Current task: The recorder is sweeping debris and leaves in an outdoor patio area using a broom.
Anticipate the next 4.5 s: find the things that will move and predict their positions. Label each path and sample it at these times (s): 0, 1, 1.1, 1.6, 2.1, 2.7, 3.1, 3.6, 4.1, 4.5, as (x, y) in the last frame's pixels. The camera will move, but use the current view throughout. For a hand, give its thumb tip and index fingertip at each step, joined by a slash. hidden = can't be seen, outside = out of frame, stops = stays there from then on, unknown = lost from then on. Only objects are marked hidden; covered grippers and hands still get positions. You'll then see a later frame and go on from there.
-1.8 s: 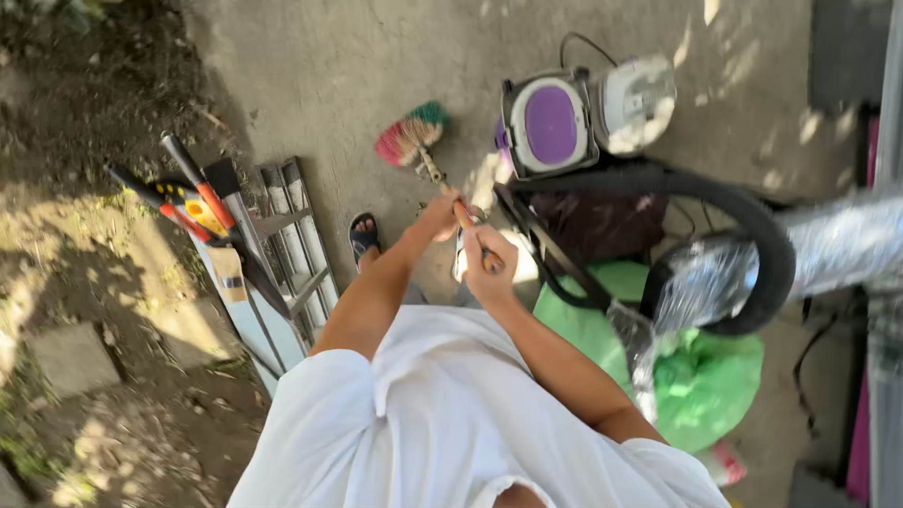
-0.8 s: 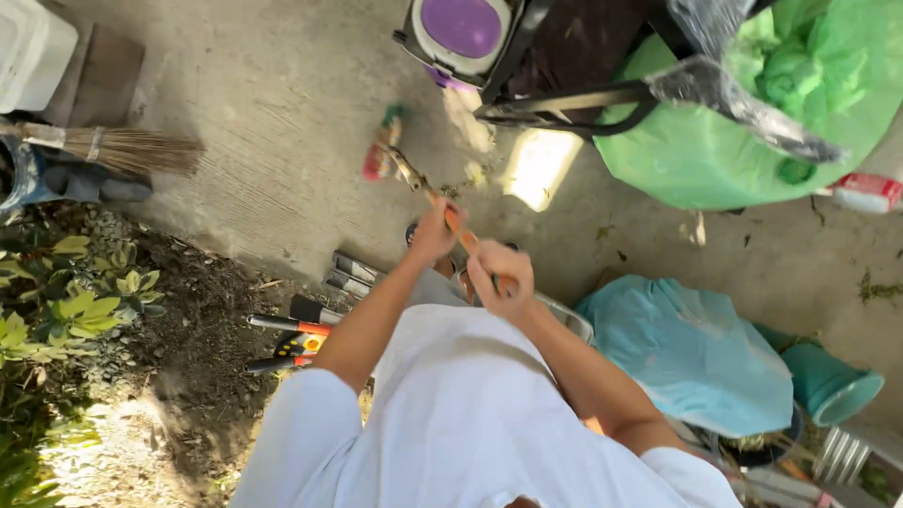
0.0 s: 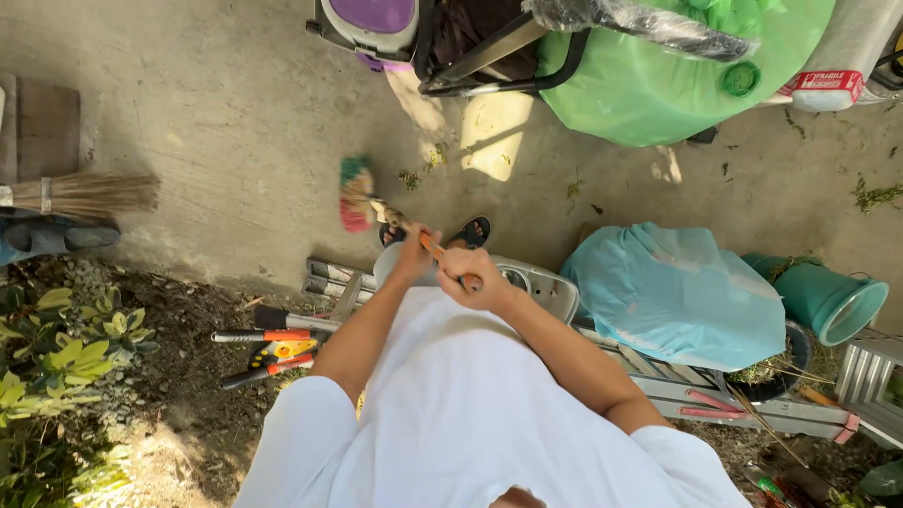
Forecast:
broom with orange handle and red-green bristles: (399, 222) (500, 166) (519, 186) (545, 192) (515, 203) (570, 214) (649, 210) (536, 169) (601, 195) (750, 215)
left hand: (442, 231)/(430, 229) (513, 208)/(504, 201) (523, 227)/(517, 216) (532, 231)/(528, 220) (503, 249)/(497, 235) (531, 252)/(529, 239) (599, 258)/(591, 241) (514, 204)/(506, 195) (574, 237)/(562, 226) (688, 250)/(678, 236)
right hand: (442, 275)/(465, 282) (543, 245)/(546, 263) (544, 266)/(546, 284) (542, 266)/(539, 286) (502, 279)/(516, 298) (588, 287)/(606, 307) (726, 309)/(761, 329) (568, 241)/(593, 245) (676, 281)/(685, 299) (784, 270)/(789, 302)

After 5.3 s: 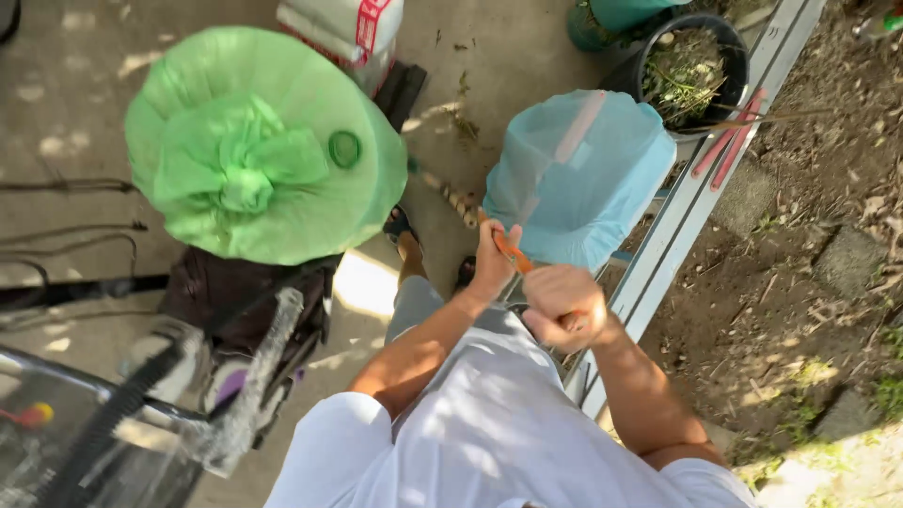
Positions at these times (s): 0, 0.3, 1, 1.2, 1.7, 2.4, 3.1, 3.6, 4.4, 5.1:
broom with orange handle and red-green bristles: (473, 217) (465, 150) (475, 116) (480, 157) (473, 226) (477, 44) (516, 10) outside outside outside
left hand: (517, 231)/(503, 230) (494, 181)/(486, 178) (504, 156)/(490, 158) (503, 212)/(490, 208) (473, 247)/(476, 235) (472, 98)/(464, 98) (503, 94)/(495, 86) (504, 29)/(496, 26) outside outside
right hand: (528, 313)/(563, 318) (467, 212)/(499, 218) (481, 180)/(508, 190) (495, 218)/(523, 236) (464, 188)/(472, 210) (420, 23)/(441, 52) (450, 2)/(488, 33) outside outside outside

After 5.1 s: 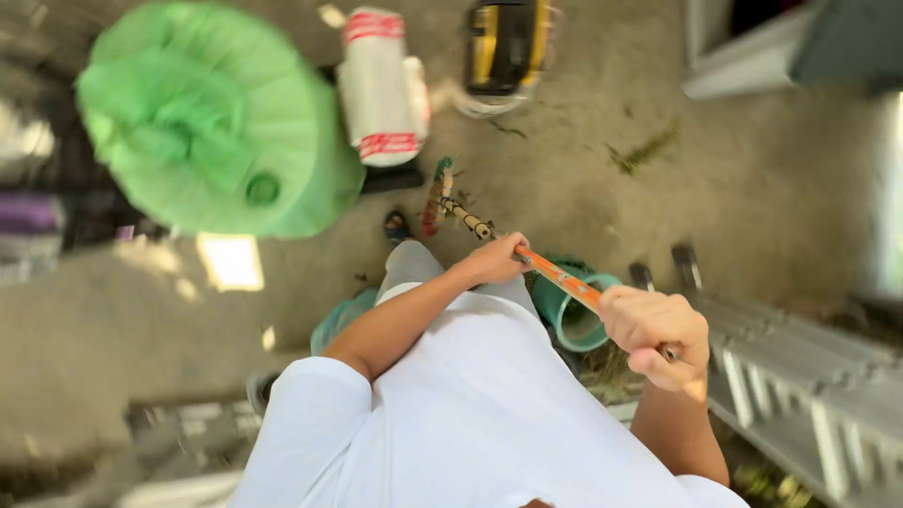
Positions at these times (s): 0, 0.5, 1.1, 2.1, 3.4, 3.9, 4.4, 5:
broom with orange handle and red-green bristles: (492, 236) (439, 232) (416, 259) (454, 271) (391, 309) (270, 380) (194, 407) (171, 407)
left hand: (533, 265)/(524, 249) (481, 237)/(470, 232) (469, 266)/(456, 261) (490, 270)/(480, 268) (439, 285)/(431, 291) (324, 323)/(316, 332) (242, 354)/(232, 364) (226, 345)/(227, 352)
right hand: (630, 356)/(646, 356) (479, 300)/(502, 316) (490, 345)/(519, 356) (507, 326)/(537, 328) (438, 370)/(462, 364) (358, 427)/(370, 414) (214, 422)/(220, 411) (183, 427)/(191, 420)

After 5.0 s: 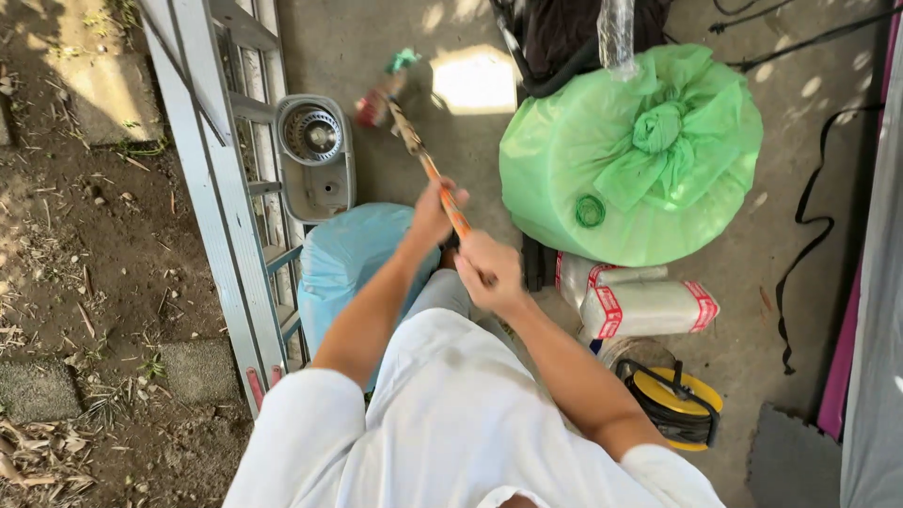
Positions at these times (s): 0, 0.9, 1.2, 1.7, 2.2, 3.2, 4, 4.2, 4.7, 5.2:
broom with orange handle and red-green bristles: (427, 164) (522, 378) (535, 443) (486, 271) (517, 388) (529, 486) outside outside (706, 455) (712, 445)
left hand: (466, 194)/(452, 187) (536, 388)/(525, 374) (544, 460)/(530, 442) (492, 279)/(484, 255) (512, 408)/(510, 384) (499, 492)/(497, 468) outside outside (642, 423)/(654, 416) (649, 413)/(654, 407)
right hand: (462, 254)/(474, 269) (531, 475)/(540, 494) outside (494, 370)/(498, 380) (525, 483)/(525, 499) outside outside outside outside (718, 495)/outside

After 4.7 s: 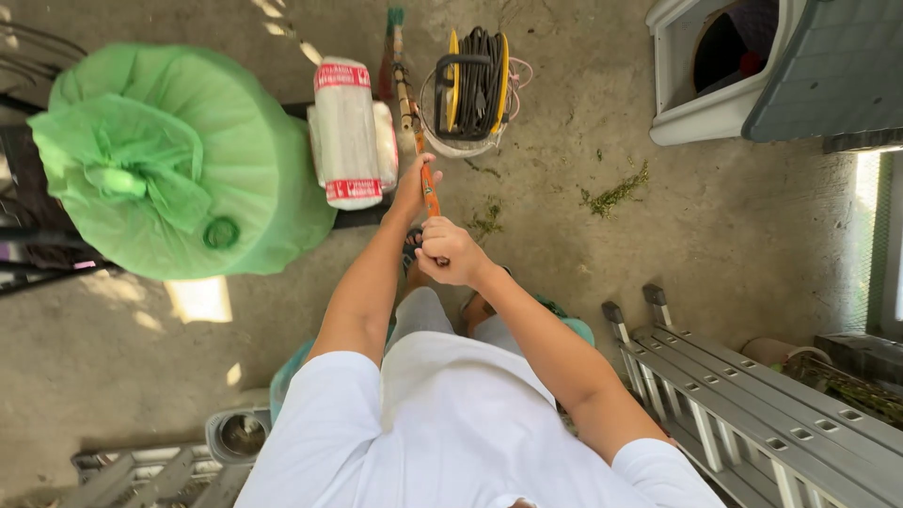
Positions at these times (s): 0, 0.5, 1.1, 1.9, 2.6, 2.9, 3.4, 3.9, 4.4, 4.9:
broom with orange handle and red-green bristles: (419, 143) (406, 136) (442, 220) (525, 266) (558, 296) (535, 319) (584, 279) (550, 262) (495, 327) (520, 261)
left hand: (441, 173)/(433, 158) (426, 168)/(420, 162) (469, 237)/(461, 234) (543, 272)/(531, 263) (579, 307)/(564, 302) (561, 331)/(543, 322) (595, 297)/(579, 290) (537, 301)/(527, 289) (473, 307)/(463, 316) (485, 290)/(481, 280)
right hand: (418, 250)/(444, 256) (377, 204)/(402, 206) (436, 290)/(458, 297) (545, 336)/(571, 349) (603, 388)/(635, 394) (609, 424)/(646, 426) (638, 389)/(673, 401) (553, 348)/(584, 366) (479, 262)/(475, 294) (473, 255)/(467, 294)

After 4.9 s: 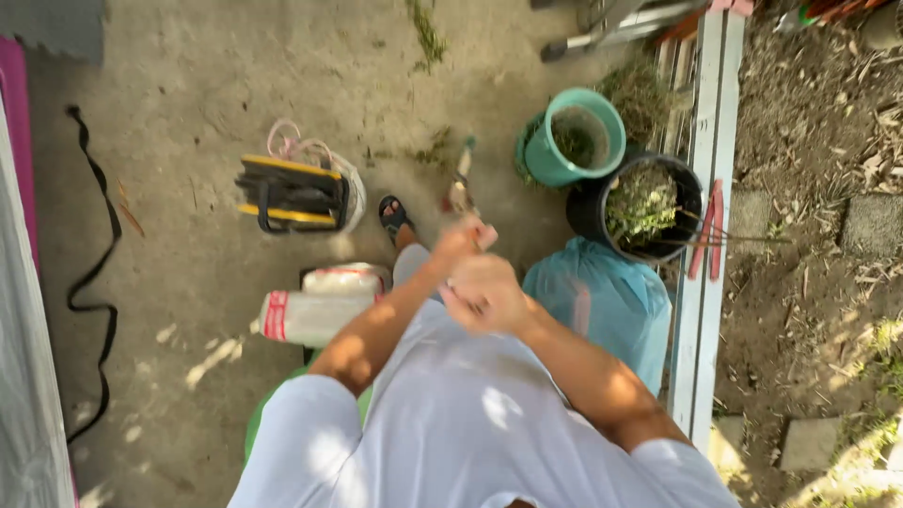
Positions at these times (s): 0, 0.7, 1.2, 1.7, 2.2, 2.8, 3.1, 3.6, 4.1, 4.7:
broom with orange handle and red-green bristles: (466, 212) (383, 108) (400, 133) (384, 76) (392, 18) (412, 161) (402, 81) (421, 152) (435, 123) (409, 63)
left hand: (493, 235)/(483, 235) (413, 150)/(405, 155) (427, 178)/(425, 181) (446, 139)/(435, 136) (458, 27)/(440, 48) (444, 138)/(437, 153) (450, 61)/(440, 78) (459, 129)/(449, 133) (480, 104)/(466, 105) (459, 41)/(446, 49)
right hand: (444, 289)/(480, 302) (335, 139)/(365, 153) (330, 135)/(356, 146) (357, 114)/(396, 120) outside (441, 87)/(455, 74) (459, 39)/(481, 20) (467, 91)/(486, 76) (502, 32)/(525, 27) outside

